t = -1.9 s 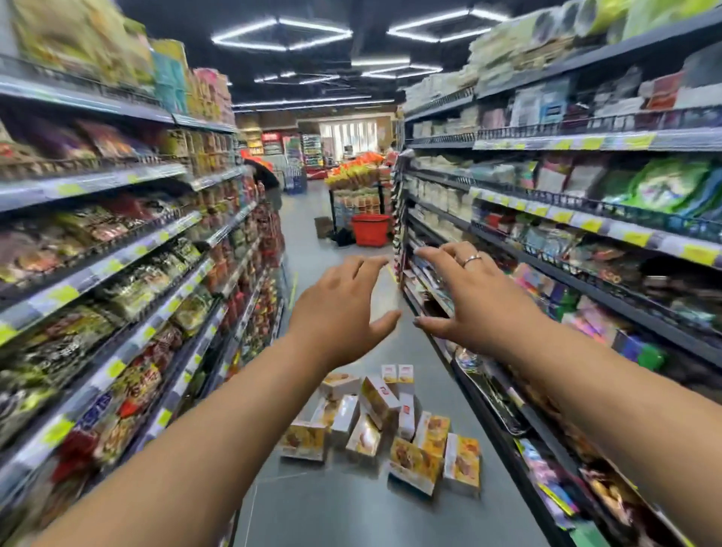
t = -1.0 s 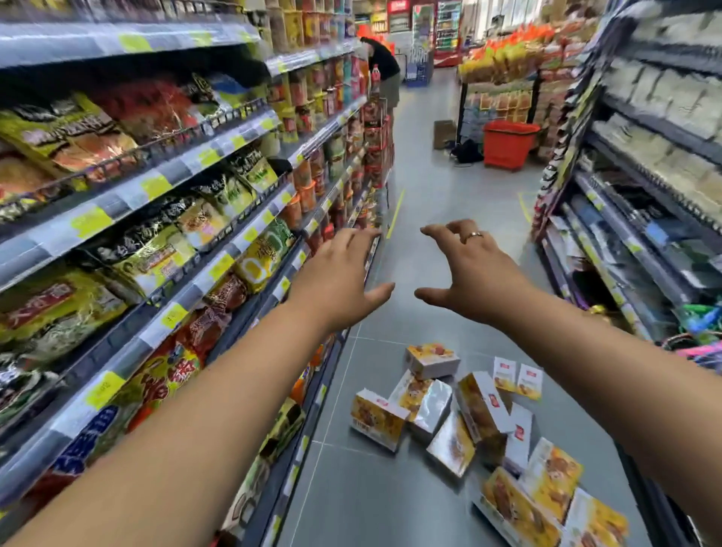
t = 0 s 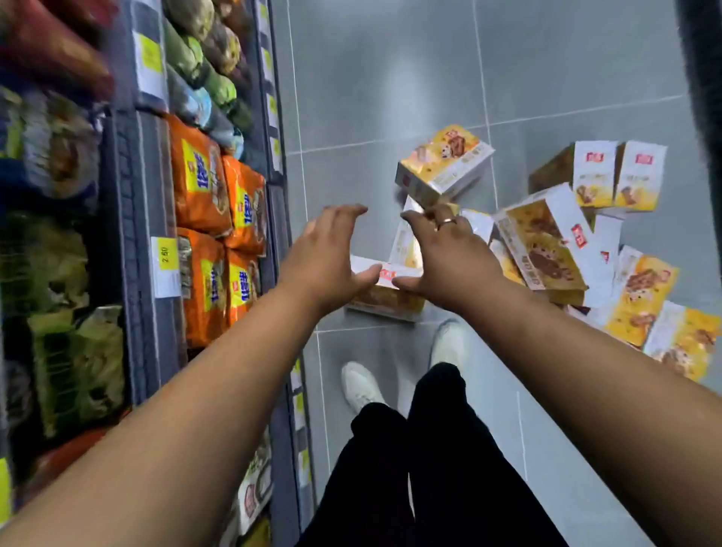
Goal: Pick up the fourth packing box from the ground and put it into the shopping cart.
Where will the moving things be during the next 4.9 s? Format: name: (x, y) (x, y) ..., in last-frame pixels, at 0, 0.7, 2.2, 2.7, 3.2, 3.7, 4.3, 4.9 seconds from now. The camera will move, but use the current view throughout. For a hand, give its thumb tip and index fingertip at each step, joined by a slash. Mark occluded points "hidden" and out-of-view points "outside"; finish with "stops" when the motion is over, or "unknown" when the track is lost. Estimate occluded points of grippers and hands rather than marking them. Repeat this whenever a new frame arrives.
left hand: (378, 268)/(361, 213) (363, 294)/(371, 259) unknown
right hand: (394, 279)/(409, 214) (408, 300)/(405, 266) unknown

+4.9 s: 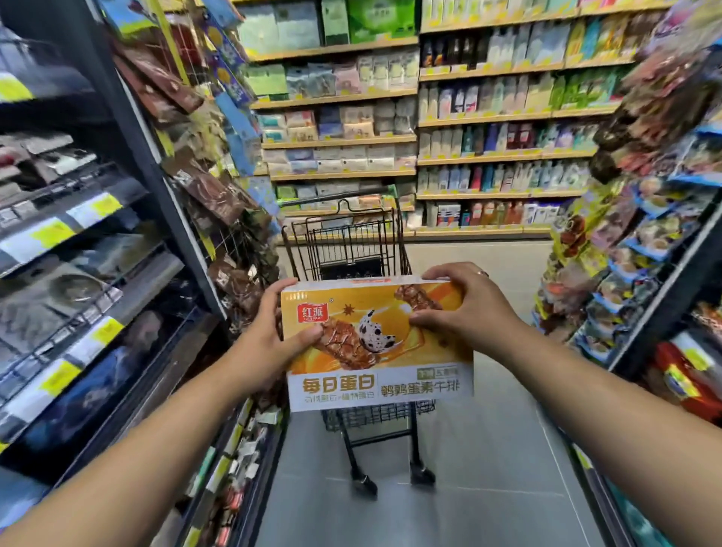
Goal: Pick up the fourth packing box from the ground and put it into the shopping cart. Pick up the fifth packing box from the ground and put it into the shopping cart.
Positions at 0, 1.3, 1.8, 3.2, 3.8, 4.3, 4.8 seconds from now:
yellow and white snack box: (378, 343) (360, 345) (358, 357) (357, 345) (357, 345) hidden hidden
left hand: (319, 326)/(299, 281) (338, 337)/(324, 326) (340, 363)/(333, 348) (349, 295)/(337, 270) (303, 232)/(269, 179) unknown
right hand: (411, 316)/(422, 277) (370, 331)/(374, 317) (371, 360)/(373, 346) (361, 301)/(353, 272) (316, 230)/(284, 182) (79, 475)/outside unknown

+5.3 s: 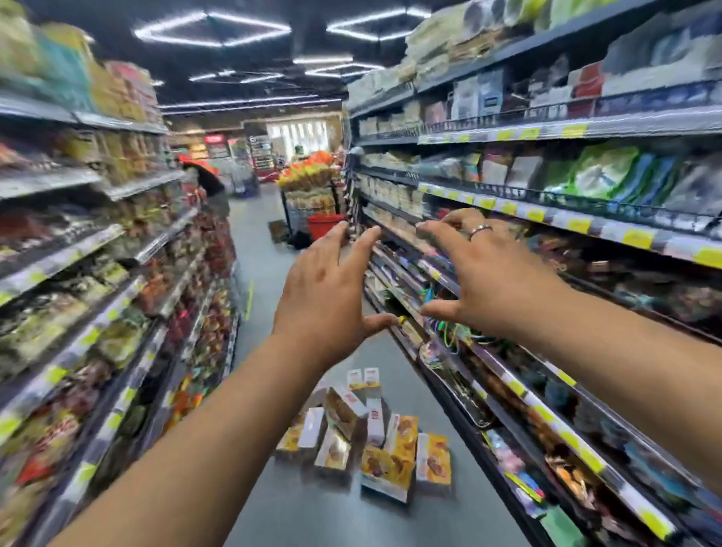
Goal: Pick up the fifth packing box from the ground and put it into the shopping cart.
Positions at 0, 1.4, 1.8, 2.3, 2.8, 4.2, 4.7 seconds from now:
yellow and white snack box: (344, 408) (344, 408) (344, 408) (347, 405) (352, 427) (386, 288) (425, 282)
left hand: (397, 310)/(367, 217) (283, 268)/(274, 245) (303, 305)/(301, 288) (325, 372)/(335, 358) (335, 395)/(337, 383) (346, 259)/(355, 246) (355, 233)/(375, 213)
right hand: (406, 309)/(411, 219) (287, 273)/(289, 250) (307, 308)/(315, 293) (331, 379)/(347, 368) (345, 415)/(361, 406) (355, 276)/(373, 262) (350, 261)/(376, 236)

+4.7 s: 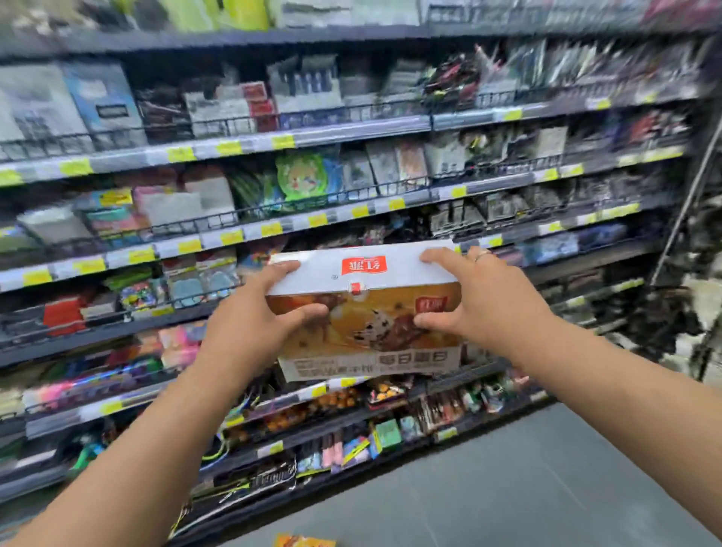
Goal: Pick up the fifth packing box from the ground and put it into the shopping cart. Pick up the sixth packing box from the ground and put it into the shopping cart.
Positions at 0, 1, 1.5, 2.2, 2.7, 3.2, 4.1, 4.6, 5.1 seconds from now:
yellow and white snack box: (365, 310) outside outside outside outside outside outside stops
left hand: (327, 301)/(303, 258) outside outside outside outside outside outside outside outside
right hand: (411, 318)/(420, 255) outside outside outside outside outside outside outside outside

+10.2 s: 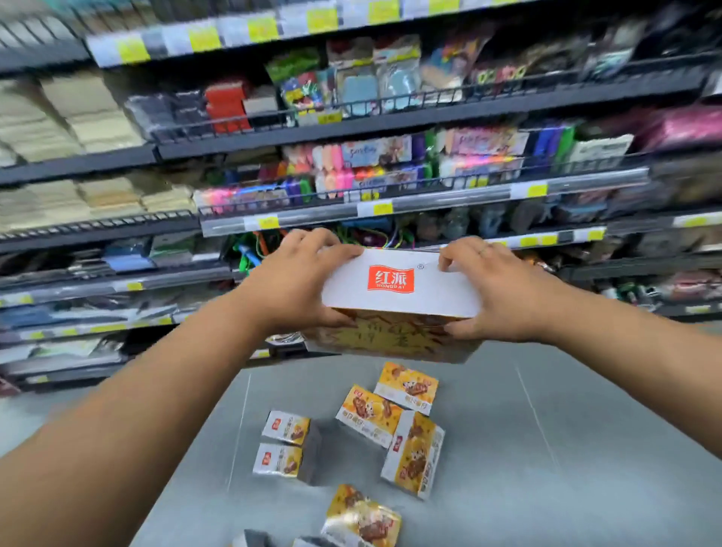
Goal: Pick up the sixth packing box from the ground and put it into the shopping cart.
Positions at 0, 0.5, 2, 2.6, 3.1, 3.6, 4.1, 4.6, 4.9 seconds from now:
yellow and white snack box with starburst price tag: (395, 302) outside outside outside outside outside outside outside outside
left hand: (357, 312)/(364, 236) outside outside outside outside outside outside outside outside
right hand: (447, 323)/(443, 262) outside unknown

